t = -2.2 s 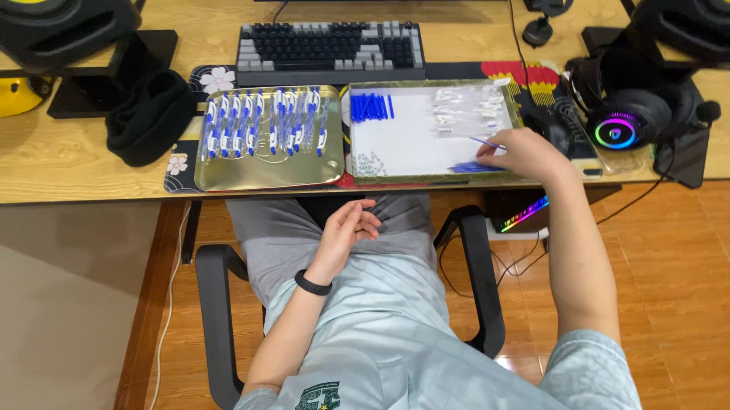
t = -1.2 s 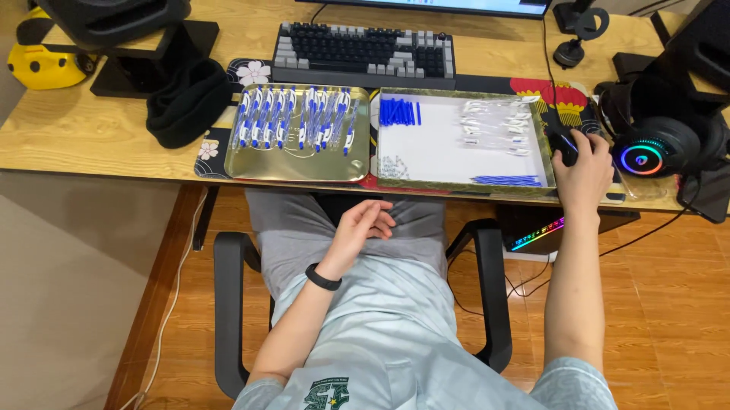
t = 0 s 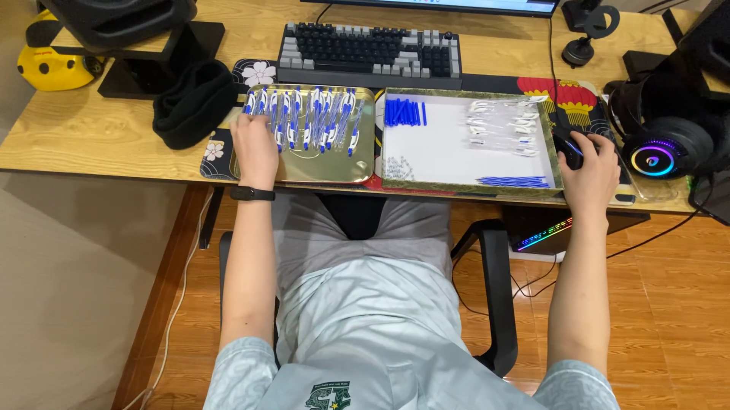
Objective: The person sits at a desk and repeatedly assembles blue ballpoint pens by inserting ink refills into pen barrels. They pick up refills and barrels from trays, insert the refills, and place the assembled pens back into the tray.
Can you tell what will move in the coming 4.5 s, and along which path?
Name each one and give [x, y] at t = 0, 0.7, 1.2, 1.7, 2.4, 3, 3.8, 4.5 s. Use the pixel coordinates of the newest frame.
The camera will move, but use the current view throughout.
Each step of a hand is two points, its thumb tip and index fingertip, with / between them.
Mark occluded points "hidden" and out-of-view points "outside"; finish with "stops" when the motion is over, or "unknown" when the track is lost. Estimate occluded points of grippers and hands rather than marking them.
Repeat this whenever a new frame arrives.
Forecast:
clear pen barrel with white clip: [261, 109] [264, 112] [255, 125] [352, 171] [391, 194] [385, 204] [390, 209] [382, 207]
left hand: [261, 130]/[267, 118] [255, 136]/[262, 124] [243, 155]/[239, 137] [355, 207]/[363, 180] [382, 212]/[387, 216] [380, 208]/[392, 207] [387, 213]/[395, 210] [384, 213]/[388, 201]
right hand: [563, 154]/[574, 135] [566, 154]/[578, 133] [566, 155]/[579, 134] [567, 155]/[584, 131] [566, 151]/[583, 132] [569, 156]/[583, 135] [573, 156]/[593, 138] [569, 162]/[582, 143]

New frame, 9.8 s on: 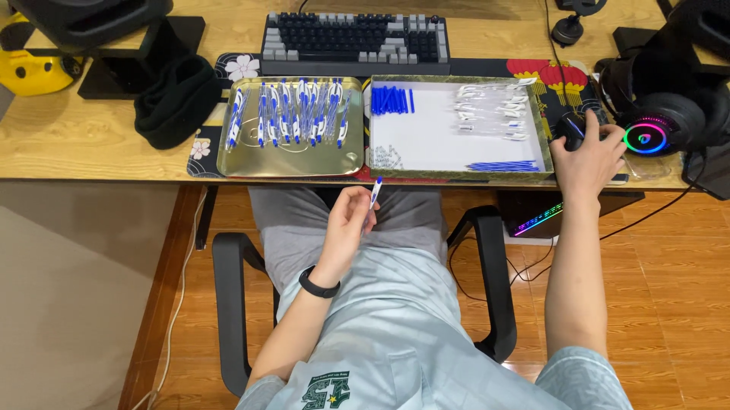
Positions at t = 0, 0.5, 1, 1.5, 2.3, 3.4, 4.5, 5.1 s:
blue ink refill: [577, 130] [587, 127] [487, 163] [397, 208] [406, 201] [592, 122] [415, 210] [424, 70]
clear pen barrel with white clip: [373, 198] [378, 195] [377, 201] [364, 198] [366, 206] [393, 218] [389, 216] [398, 215]
blue pen plunger: hidden hidden hidden [344, 178] [362, 199] [404, 208] [399, 205] [419, 102]
left hand: [367, 199]/[371, 197] [376, 203]/[375, 198] [371, 203]/[375, 192] [360, 199]/[362, 189] [373, 211]/[368, 203] [397, 224]/[389, 219] [395, 221]/[389, 216] [399, 225]/[400, 215]
right hand: [565, 142]/[586, 117] [593, 127]/[599, 110] [505, 155]/[479, 163] [376, 202]/[371, 194] [388, 202]/[375, 204] [575, 123]/[555, 126] [395, 209]/[389, 204] [411, 81]/[418, 99]

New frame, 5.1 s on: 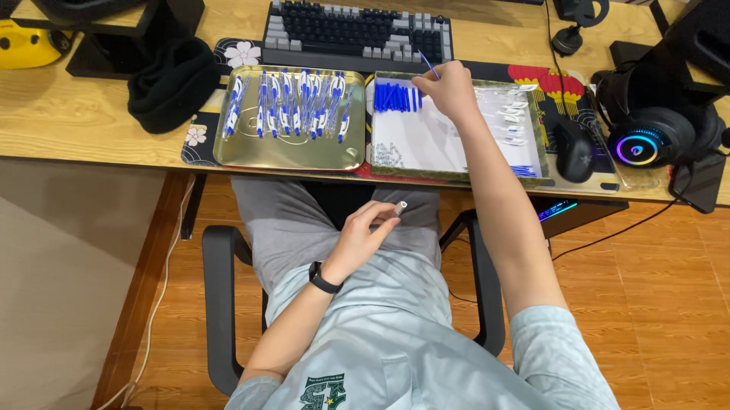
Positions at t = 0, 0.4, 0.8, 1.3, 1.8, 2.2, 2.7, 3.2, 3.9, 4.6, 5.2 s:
blue ink refill: [429, 65] [559, 83] [559, 141] [562, 133] [560, 134] [594, 91] outside [372, 4] outside [326, 20] [355, 9]
black computer mouse: [574, 151] [573, 146] [572, 143] [571, 135] [567, 135] [574, 127] stops
clear pen barrel with white clip: [397, 210] [397, 208] [403, 212] [398, 208] [375, 201] [300, 125] [219, 42] [224, 43] [218, 44] [222, 54] [224, 52]
left hand: [397, 220]/[399, 209] [397, 219]/[399, 209] [401, 223]/[403, 213] [397, 219]/[400, 208] [380, 209]/[377, 185] [297, 94]/[306, 105] [285, 11]/outside [284, 10]/[283, 12] [281, 13]/[288, 9] [281, 24]/[284, 21] [286, 24]/[285, 23]
right hand: [415, 75]/[421, 94] [553, 83]/[551, 94] [564, 136]/[567, 124] [561, 137]/[575, 117] [559, 136]/[572, 117] [600, 69]/[594, 56] outside [380, 7]/[365, 13] [407, 1]/[402, 3] [336, 17]/[321, 16] [364, 7]/[348, 4]

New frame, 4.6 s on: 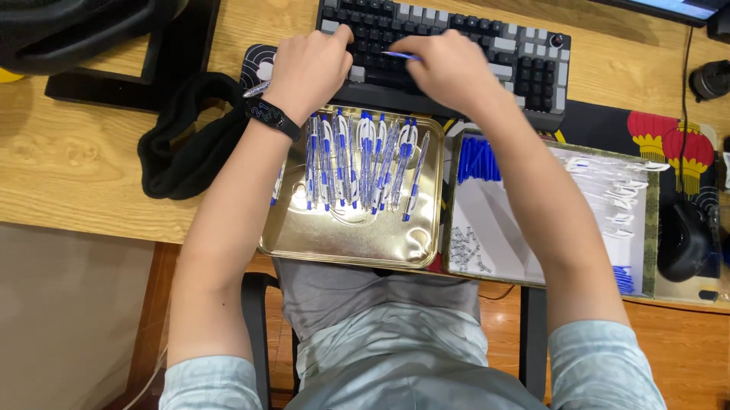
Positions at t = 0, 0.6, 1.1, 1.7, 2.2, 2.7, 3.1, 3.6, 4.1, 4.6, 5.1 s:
blue ink refill: [401, 56] [452, 64] outside [727, 234] [722, 243] outside [545, 367] [528, 348] outside outside [714, 238]
black computer mouse: [683, 240] [683, 240] [683, 240] outside outside outside outside outside outside outside [702, 261]
clear pen barrel with white clip: [258, 89] [261, 92] [271, 117] [326, 240] [393, 390] [428, 370] [463, 342] [470, 296] [676, 361] outside [728, 222]
left hand: [337, 49]/[341, 41] [346, 53]/[343, 49] [358, 84]/[366, 66] [428, 157]/[453, 130] [485, 310]/[505, 285] [436, 331]/[454, 322] [449, 317]/[454, 305] [441, 287]/[448, 284] [444, 293]/[451, 291] [450, 300]/[455, 300] [447, 295]/[450, 296]
right hand: [418, 58]/[395, 46] [468, 70]/[441, 50] outside [715, 229]/outside [711, 239]/outside outside [529, 353]/[528, 351] [480, 332]/[486, 327] [658, 367]/[661, 348] outside [720, 233]/[727, 237]

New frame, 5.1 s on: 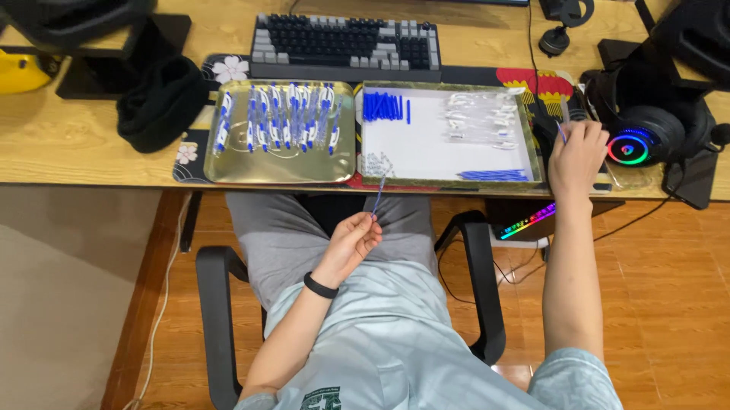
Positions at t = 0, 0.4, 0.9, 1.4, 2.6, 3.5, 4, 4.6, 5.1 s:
blue ink refill: [562, 133] [553, 142] [552, 150] [545, 159] [558, 167] [487, 165] stops
clear pen barrel with white clip: [566, 118] [546, 125] [550, 132] [550, 140] [556, 149] [494, 137] [390, 178] [416, 141] [356, 210]
right hand: [565, 129]/[571, 130] [548, 136]/[554, 117] [552, 143]/[556, 126] [548, 148]/[555, 131] [554, 154]/[562, 134] [494, 137]/[490, 137] [376, 187]/[374, 182] [403, 148]/[403, 142] [361, 214]/[348, 207]

